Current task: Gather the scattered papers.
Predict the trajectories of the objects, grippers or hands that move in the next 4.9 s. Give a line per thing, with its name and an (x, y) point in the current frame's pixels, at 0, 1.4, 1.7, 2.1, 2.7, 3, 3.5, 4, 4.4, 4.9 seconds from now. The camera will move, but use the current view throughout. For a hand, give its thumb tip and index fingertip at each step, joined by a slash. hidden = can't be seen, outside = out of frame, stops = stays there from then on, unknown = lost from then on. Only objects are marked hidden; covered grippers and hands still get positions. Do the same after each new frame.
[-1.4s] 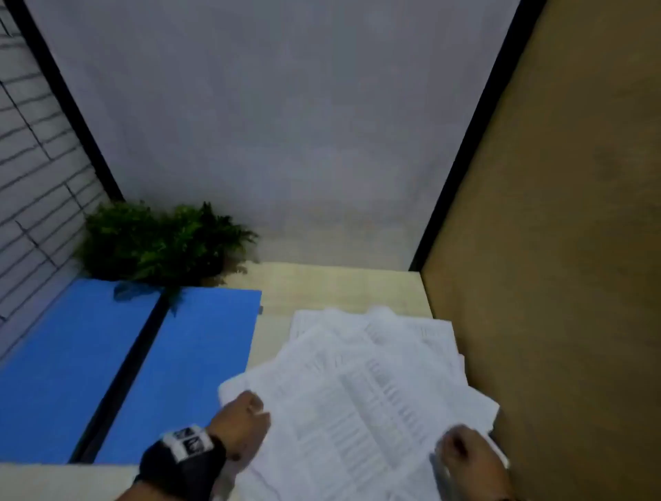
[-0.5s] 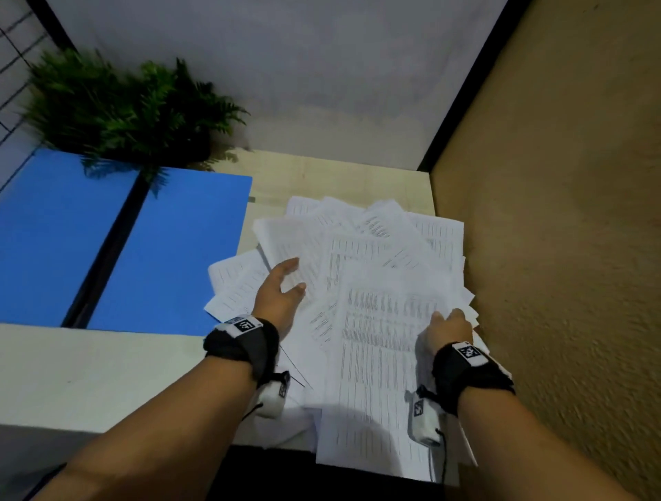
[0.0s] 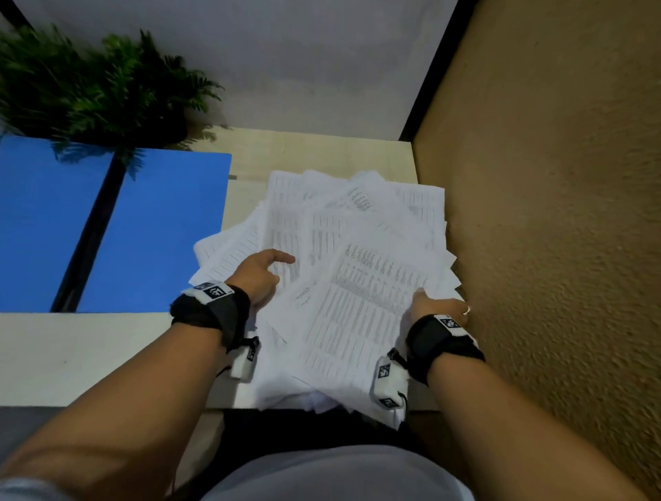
pile of white printed papers: (343, 289) (327, 290) (325, 285) (325, 290) (326, 290) (327, 292) (332, 291) (323, 299) (324, 292) (330, 284)
left hand: (268, 278)/(290, 261) (255, 295)/(240, 289) (254, 303)/(241, 268) (237, 291)/(218, 255) (281, 284)/(271, 274) (271, 295)/(264, 279) (272, 298)/(262, 288) (262, 300)/(253, 288) (257, 283)/(254, 257) (269, 283)/(257, 290)
right hand: (422, 291)/(448, 307) (384, 288)/(381, 296) (380, 264)/(396, 273) (431, 264)/(431, 266) (371, 262)/(383, 263) (393, 270)/(415, 269) (391, 298)/(397, 292) (514, 201)/(510, 189) (467, 219)/(474, 205) (392, 292)/(399, 283)

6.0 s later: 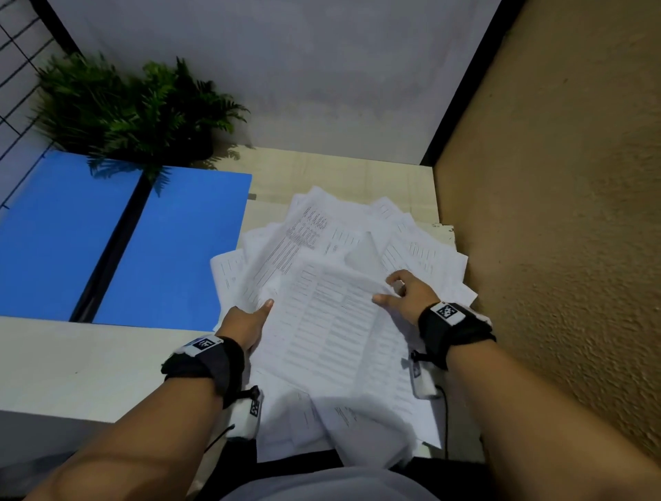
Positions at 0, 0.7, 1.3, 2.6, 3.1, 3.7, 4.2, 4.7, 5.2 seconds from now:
pile of white printed papers: (336, 315) (344, 317) (343, 316) (339, 313) (337, 318) (322, 315) (328, 319) (339, 317) (333, 314)
left hand: (273, 297)/(254, 323) (279, 304)/(266, 307) (256, 294)/(256, 293) (296, 339)/(280, 341) (271, 296)/(275, 302) (251, 315)/(241, 299) (267, 330)/(260, 305) (294, 324)/(280, 311) (287, 314)/(280, 295)
right hand: (376, 294)/(388, 288) (430, 299)/(416, 297) (412, 303)/(410, 301) (401, 281)/(400, 283) (390, 306)/(397, 297) (407, 303)/(441, 285) (429, 299)/(430, 303) (412, 287)/(416, 288) (403, 322)/(426, 316)

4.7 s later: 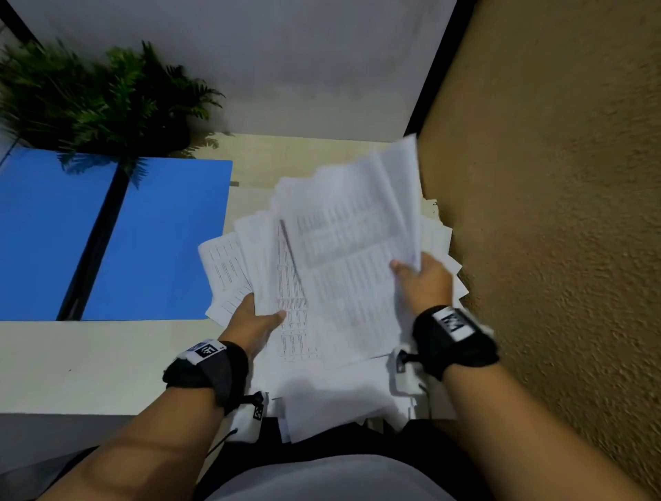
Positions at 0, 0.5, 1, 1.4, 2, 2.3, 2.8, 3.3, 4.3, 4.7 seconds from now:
pile of white printed papers: (330, 294) (324, 293) (325, 285) (306, 305) (321, 312) (313, 306) (313, 306) (302, 315) (293, 313) (299, 306)
left hand: (286, 304)/(272, 294) (279, 296)/(271, 278) (281, 274)/(277, 261) (261, 310)/(252, 291) (278, 297)/(255, 296) (253, 315)/(242, 301) (248, 327)/(241, 313) (262, 321)/(255, 306) (226, 330)/(216, 318) (236, 325)/(229, 310)
right hand: (399, 258)/(403, 260) (392, 294)/(415, 288) (389, 297)/(391, 289) (471, 248)/(464, 241) (374, 306)/(373, 288) (388, 287)/(409, 270) (409, 289)/(412, 284) (509, 197)/(510, 180) (339, 311)/(354, 304) (373, 290)/(385, 291)

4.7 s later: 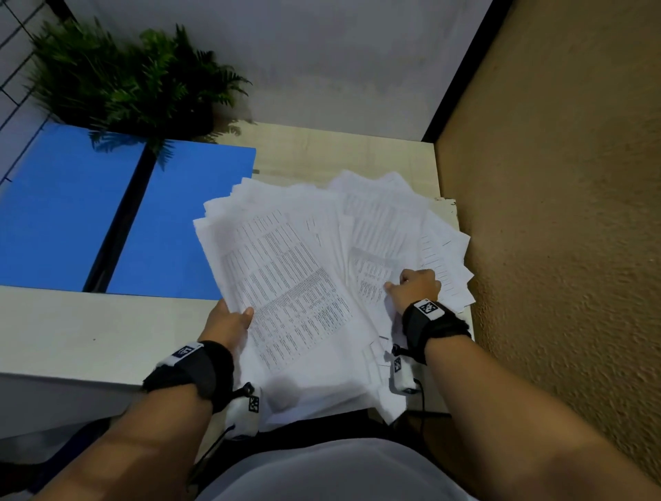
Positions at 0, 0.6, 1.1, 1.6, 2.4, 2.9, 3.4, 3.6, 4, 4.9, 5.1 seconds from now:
pile of white printed papers: (315, 294) (317, 295) (333, 308) (339, 298) (330, 295) (330, 301) (327, 309) (344, 292) (341, 303) (341, 295) (349, 302)
left hand: (253, 308)/(246, 294) (255, 309)/(248, 291) (299, 292)/(280, 284) (290, 298)/(262, 289) (283, 306)/(270, 292) (279, 306)/(272, 293) (284, 310)/(251, 276) (277, 290)/(258, 255) (229, 256)/(267, 274) (273, 294)/(259, 302) (289, 311)/(266, 320)
right hand: (388, 284)/(400, 286) (427, 248)/(429, 242) (476, 214)/(476, 200) (414, 287)/(410, 277) (408, 284)/(416, 287) (513, 239)/(508, 236) (646, 179)/outside (486, 241)/(499, 235) (436, 293)/(445, 289) (444, 280)/(451, 277) (432, 267)/(436, 266)

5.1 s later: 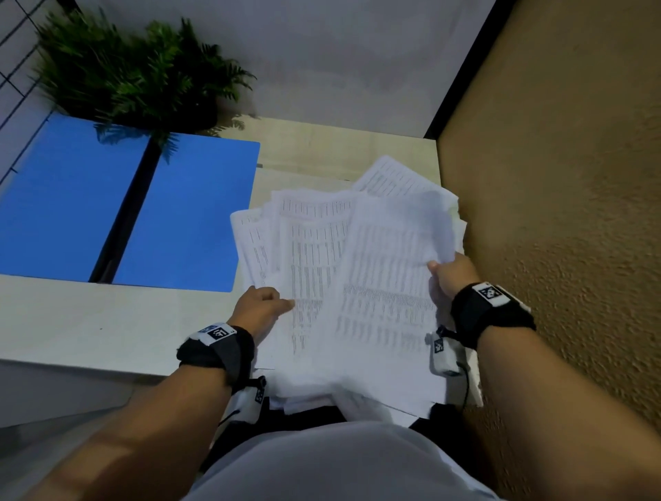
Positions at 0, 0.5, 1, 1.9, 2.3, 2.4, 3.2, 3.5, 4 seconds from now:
pile of white printed papers: (351, 294) (343, 294) (343, 289) (333, 296) (333, 295) (331, 296) (330, 289) (327, 296) (326, 294)
left hand: (293, 302)/(270, 311) (288, 295)/(287, 305) (291, 300)/(283, 302) (282, 292)/(266, 283) (282, 293)/(269, 282) (281, 293)/(270, 283) (269, 252)/(249, 240) (272, 277)/(246, 256) (277, 260)/(266, 249)
right hand: (433, 261)/(437, 260) (389, 274)/(402, 266) (408, 261)/(412, 252) (407, 253)/(424, 262) (429, 257)/(430, 259) (453, 251)/(453, 252) (394, 260)/(393, 261) (399, 264)/(409, 252) (395, 264)/(391, 243)

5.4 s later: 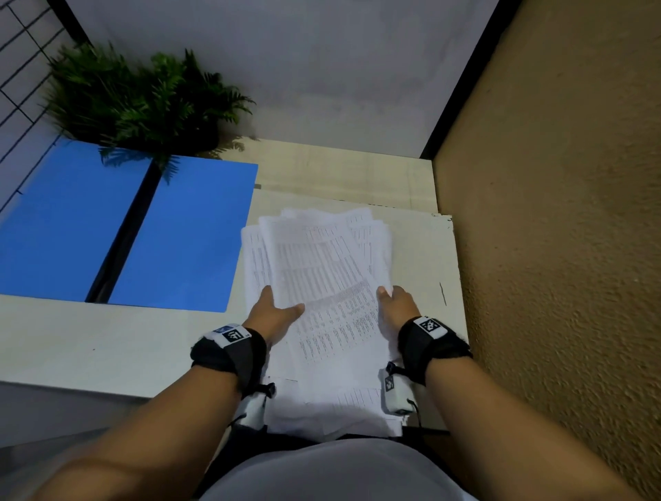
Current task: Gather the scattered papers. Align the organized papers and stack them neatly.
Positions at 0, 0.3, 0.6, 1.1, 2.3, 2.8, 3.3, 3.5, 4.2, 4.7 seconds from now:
pile of white printed papers: (325, 315) (343, 298) (317, 315) (338, 306) (378, 138) (366, 223) (363, 225) (362, 228) (350, 223) (342, 226)
left hand: (305, 304)/(282, 289) (310, 295)/(305, 274) (280, 302)/(253, 294) (300, 298)/(296, 283) (322, 192)/(309, 156) (318, 255)/(313, 206) (313, 258)/(313, 204) (313, 260)/(319, 207) (311, 249)/(312, 194) (310, 251)/(315, 198)
right hand: (382, 285)/(390, 290) (385, 287)/(396, 294) (371, 294)/(380, 293) (411, 269)/(399, 295) (415, 207)/(425, 190) (399, 241)/(426, 204) (445, 221)/(473, 186) (513, 190)/(512, 160) (447, 158)/(444, 139) (360, 145)/(346, 111)

